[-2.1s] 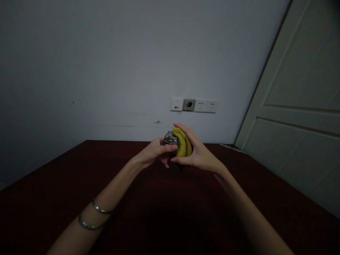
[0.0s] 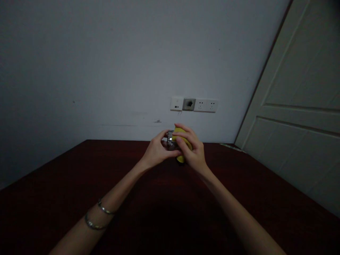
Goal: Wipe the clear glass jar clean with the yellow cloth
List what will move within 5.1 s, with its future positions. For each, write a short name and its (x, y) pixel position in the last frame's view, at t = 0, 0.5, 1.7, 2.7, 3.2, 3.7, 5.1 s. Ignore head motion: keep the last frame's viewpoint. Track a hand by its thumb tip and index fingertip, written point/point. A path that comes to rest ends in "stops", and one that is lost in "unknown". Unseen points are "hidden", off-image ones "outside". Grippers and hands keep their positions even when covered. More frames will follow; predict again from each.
clear glass jar: (171, 140) (169, 144) (167, 143) (172, 146) hidden hidden (163, 147)
yellow cloth with black edge: (181, 142) (178, 141) (180, 142) (177, 146) (162, 149) (158, 149) (169, 140)
left hand: (182, 153)/(174, 133) (178, 154)/(173, 133) (180, 152)/(178, 139) (170, 135)/(178, 140) unknown
right hand: (179, 138)/(173, 135) (175, 143)/(168, 139) (176, 143)/(170, 141) (180, 136)/(178, 131) (159, 158)/(158, 136) (175, 160)/(153, 143) (186, 152)/(165, 139)

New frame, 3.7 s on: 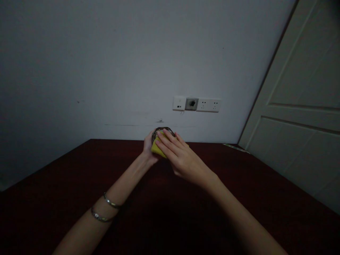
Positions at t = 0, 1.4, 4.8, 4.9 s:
yellow cloth with black edge: (159, 147) (170, 139) (167, 147) (167, 145)
right hand: (175, 159)/(154, 141) (187, 151)/(165, 138) (169, 157)/(162, 149) (170, 156)/(164, 146)

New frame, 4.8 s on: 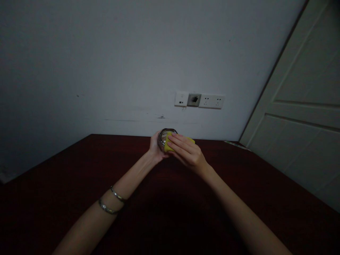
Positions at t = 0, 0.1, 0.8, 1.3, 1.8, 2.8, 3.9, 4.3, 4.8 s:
clear glass jar: hidden (166, 140) (173, 152) (180, 146) (181, 147) (178, 141) (175, 142) (180, 141) (179, 143)
yellow cloth with black edge: (171, 143) (170, 141) (171, 144) (190, 143) (191, 150) (188, 145) (185, 146) (190, 144) (188, 146)
right hand: (173, 153)/(166, 145) (174, 151)/(168, 141) (175, 148)/(167, 139) (188, 131)/(186, 132) (184, 135)/(180, 137) (188, 133)/(181, 135) (184, 134)/(179, 135) (190, 133)/(184, 136) (188, 134)/(182, 138)

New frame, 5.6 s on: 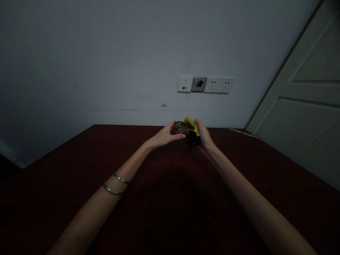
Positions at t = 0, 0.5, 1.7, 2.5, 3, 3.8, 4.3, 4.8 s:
clear glass jar: (183, 130) (180, 127) (181, 124) (178, 125) (185, 127) (186, 126) (182, 128) (175, 126)
left hand: (185, 137)/(183, 122) (187, 135)/(178, 121) (187, 131)/(182, 118) (184, 131)/(177, 119) (186, 132)/(183, 120) (185, 133)/(184, 123) (185, 132)/(183, 125) (178, 134)/(176, 119)

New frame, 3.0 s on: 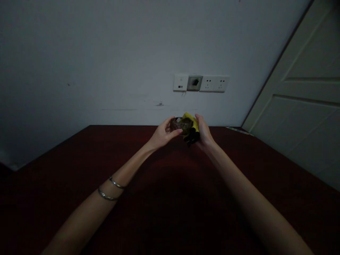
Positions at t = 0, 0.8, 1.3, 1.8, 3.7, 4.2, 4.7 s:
clear glass jar: (181, 126) (182, 124) (178, 127) (171, 125) (173, 125) (166, 122) (164, 128)
yellow cloth with black edge: (193, 127) (193, 128) (189, 128) hidden hidden (184, 133) (189, 120)
left hand: (182, 131)/(179, 119) (182, 132)/(180, 121) (181, 131)/(180, 123) (174, 133)/(172, 118) (176, 135)/(174, 122) (163, 121)/(165, 120) (157, 122)/(169, 124)

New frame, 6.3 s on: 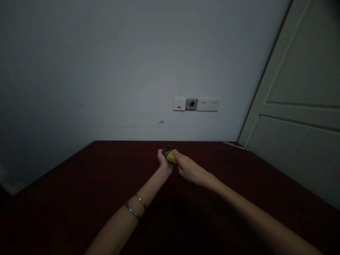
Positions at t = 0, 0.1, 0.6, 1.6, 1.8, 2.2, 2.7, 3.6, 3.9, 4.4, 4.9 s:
clear glass jar: (168, 153) (166, 153) (173, 154) (169, 150) (169, 149) (169, 149) (170, 150) (177, 153) (183, 150) (200, 156) (240, 165)
yellow cloth with black edge: (172, 157) (177, 159) (173, 145) (186, 153) (197, 155) (179, 179) (176, 181) stops
right hand: (179, 167)/(167, 155) (179, 159)/(171, 149) (176, 148)/(171, 145) (201, 159)/(182, 152) (199, 156)/(190, 148) (177, 176)/(170, 165) (178, 165)/(176, 161) (174, 162)/(175, 145) (181, 158)/(181, 146) (201, 167)/(198, 148) (246, 181)/(236, 157)

